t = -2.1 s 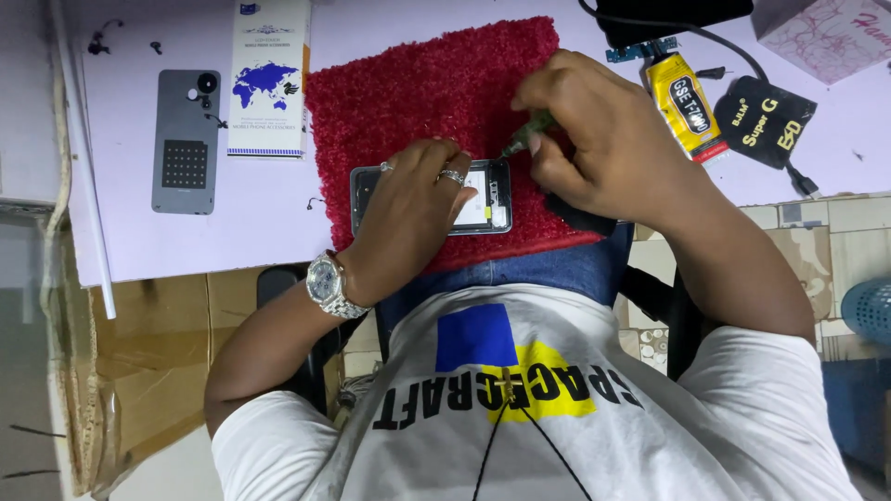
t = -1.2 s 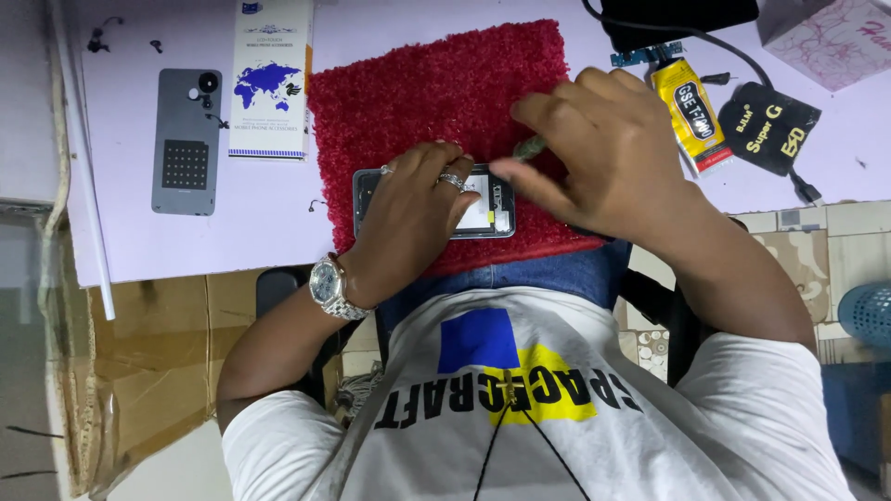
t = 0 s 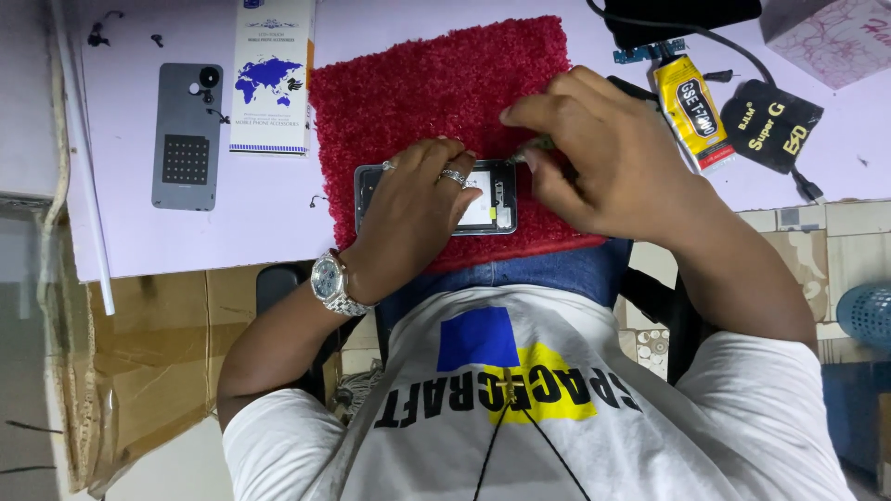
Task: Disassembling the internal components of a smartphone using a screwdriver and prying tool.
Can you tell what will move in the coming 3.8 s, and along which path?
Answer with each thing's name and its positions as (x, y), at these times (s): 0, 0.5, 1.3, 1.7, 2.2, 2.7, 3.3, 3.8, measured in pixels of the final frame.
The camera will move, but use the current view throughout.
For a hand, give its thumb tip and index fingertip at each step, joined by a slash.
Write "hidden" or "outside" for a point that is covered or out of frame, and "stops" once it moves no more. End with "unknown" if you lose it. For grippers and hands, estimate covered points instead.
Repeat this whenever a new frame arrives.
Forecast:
green-handled screwdriver: (535, 146) (545, 139) (530, 152) (543, 141) (542, 133) (556, 132) (539, 144) (542, 142)
left hand: (477, 194)/(472, 157) (475, 192)/(472, 157) (477, 194)/(471, 157) (476, 193)/(471, 156) (477, 162)/(476, 137) (462, 138)/(460, 136) (492, 217)/(480, 179) (492, 214)/(485, 177)
right hand: (535, 147)/(512, 117) (532, 140)/(521, 114) (530, 146)/(515, 130) (532, 134)/(537, 123) (538, 134)/(548, 109) (550, 115)/(552, 112) (515, 141)/(538, 122) (519, 149)/(534, 123)

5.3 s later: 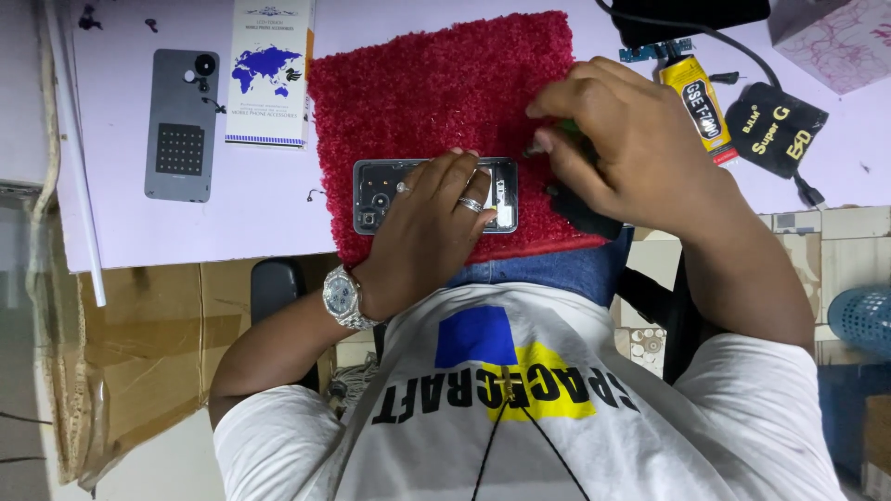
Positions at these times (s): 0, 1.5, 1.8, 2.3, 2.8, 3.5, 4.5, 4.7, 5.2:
green-handled screwdriver: (555, 134) hidden (650, 142) (632, 122) hidden hidden (550, 213) stops
left hand: (493, 211)/(485, 174) (493, 213)/(487, 173) (496, 212)/(487, 173) (495, 214)/(486, 174) (496, 211)/(488, 173) (506, 242)/(487, 174) stops
right hand: (540, 129)/(539, 110) (527, 156)/(531, 155) (517, 165)/(521, 165) (518, 163)/(522, 155) (488, 117)/(486, 117) (484, 147)/(499, 134) (562, 195)/(555, 187) (561, 196)/(554, 186) (567, 189)/(559, 182)

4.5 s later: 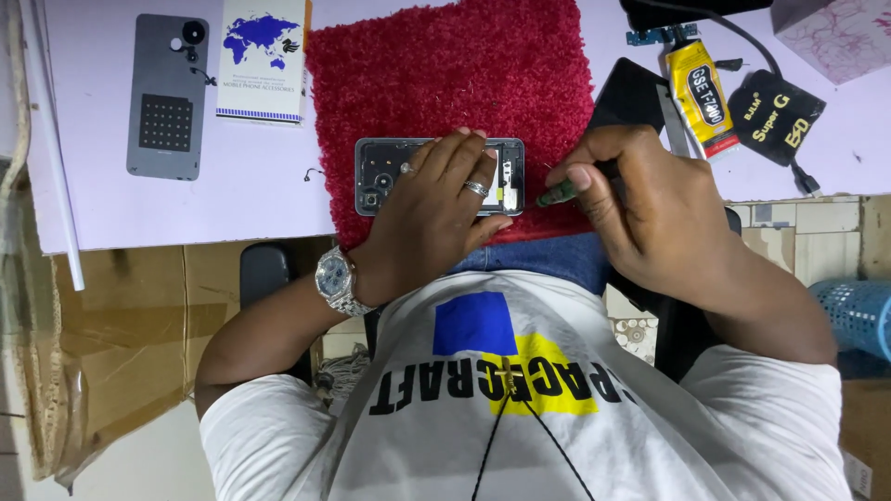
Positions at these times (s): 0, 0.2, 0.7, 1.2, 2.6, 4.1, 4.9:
green-handled screwdriver: (565, 191) (565, 188) (567, 186) (567, 185) (612, 165) (512, 105) (511, 102)
opened smartphone with exposed battery: (440, 177) (439, 176) (439, 176) (439, 176) (436, 177) (500, 170) (499, 170)
left hand: (511, 219)/(492, 155) (512, 219)/(493, 155) (511, 219)/(492, 156) (508, 220)/(492, 155) (386, 228)/(377, 139) (468, 226)/(422, 218) (465, 227)/(417, 221)
right hand: (580, 172)/(570, 165) (578, 173)/(569, 163) (585, 166)/(575, 159) (583, 166)/(575, 159) (605, 152)/(622, 137) (509, 103)/(515, 71) (515, 86)/(528, 62)

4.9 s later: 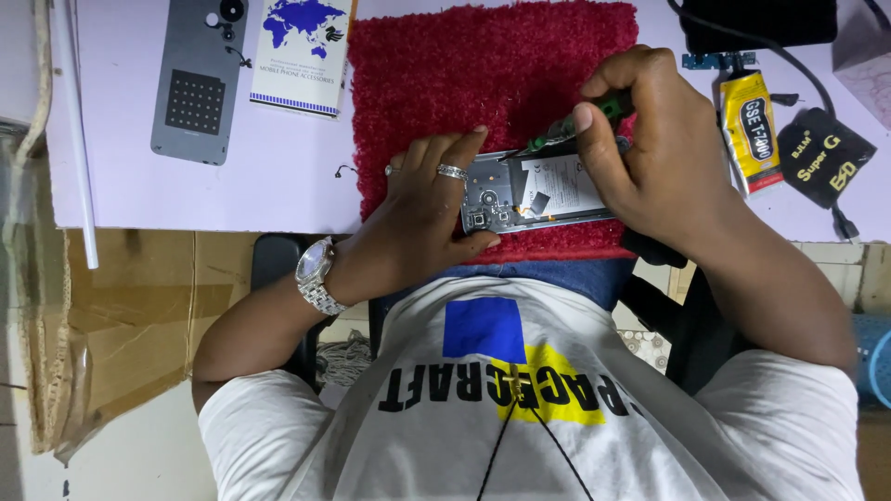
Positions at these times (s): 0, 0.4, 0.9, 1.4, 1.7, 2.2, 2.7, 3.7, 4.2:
green-handled screwdriver: (574, 124) (568, 134) (529, 141) (526, 134) (537, 126) (537, 120) (551, 112) (546, 118) (546, 119)
left hand: (499, 241)/(450, 229) (502, 240)/(452, 228) (509, 238)/(448, 223) (476, 171)/(481, 138) (469, 157)/(468, 169) (472, 145)/(485, 147) (478, 135)/(487, 143) (478, 133)/(488, 141) (481, 140)/(490, 141)
right hand: (583, 109)/(596, 84) (560, 128)/(572, 113) (535, 127)/(502, 110) (525, 126)/(502, 105) (561, 137)/(518, 93) (559, 123)/(528, 93) (543, 111)/(545, 99) (539, 118)/(542, 101) (535, 119)/(539, 102)

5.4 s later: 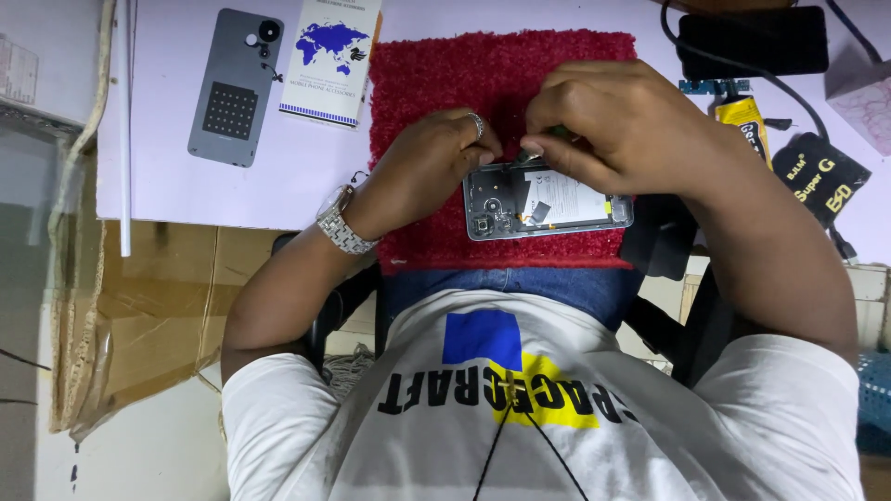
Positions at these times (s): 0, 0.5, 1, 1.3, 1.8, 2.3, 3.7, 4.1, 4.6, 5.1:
green-handled screwdriver: (543, 146) (549, 141) (544, 142) (551, 142) (544, 143) (549, 138) (482, 154) (488, 145) (497, 132) (503, 141)
left hand: (485, 151)/(496, 153) (490, 161)/(498, 156) (491, 164)/(498, 158) (491, 163)/(497, 157) (491, 164)/(495, 159) (493, 166)/(495, 159) (479, 246)/(490, 231) stops
right hand: (526, 145)/(535, 131) (536, 136)/(550, 125) (531, 139)/(542, 128) (541, 137)/(552, 129) (532, 139)/(541, 125) (541, 131)/(553, 127) (482, 146)/(475, 117) (466, 162)/(496, 147) (506, 134)/(482, 108) (531, 145)/(486, 120)

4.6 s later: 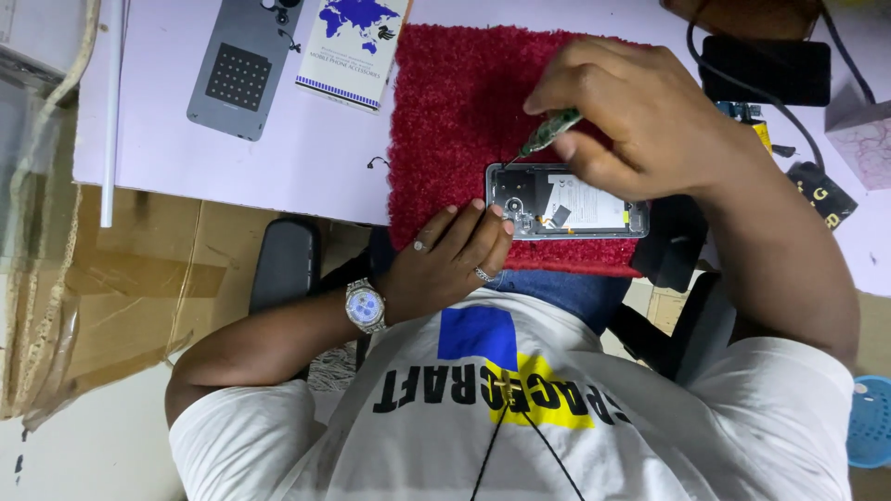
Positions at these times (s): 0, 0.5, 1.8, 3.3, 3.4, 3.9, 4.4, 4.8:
left hand: (498, 241)/(509, 229) (499, 241)/(509, 232) (500, 242)/(510, 230) (486, 129)/(497, 123) (506, 170)/(491, 133) (503, 243)/(487, 162) stops
right hand: (561, 136)/(532, 106) (573, 148)/(531, 118) (546, 126)/(542, 110) (552, 119)/(544, 101) (545, 129)/(540, 110) (537, 130)/(535, 107) (504, 185)/(552, 129) (507, 152)/(558, 117)

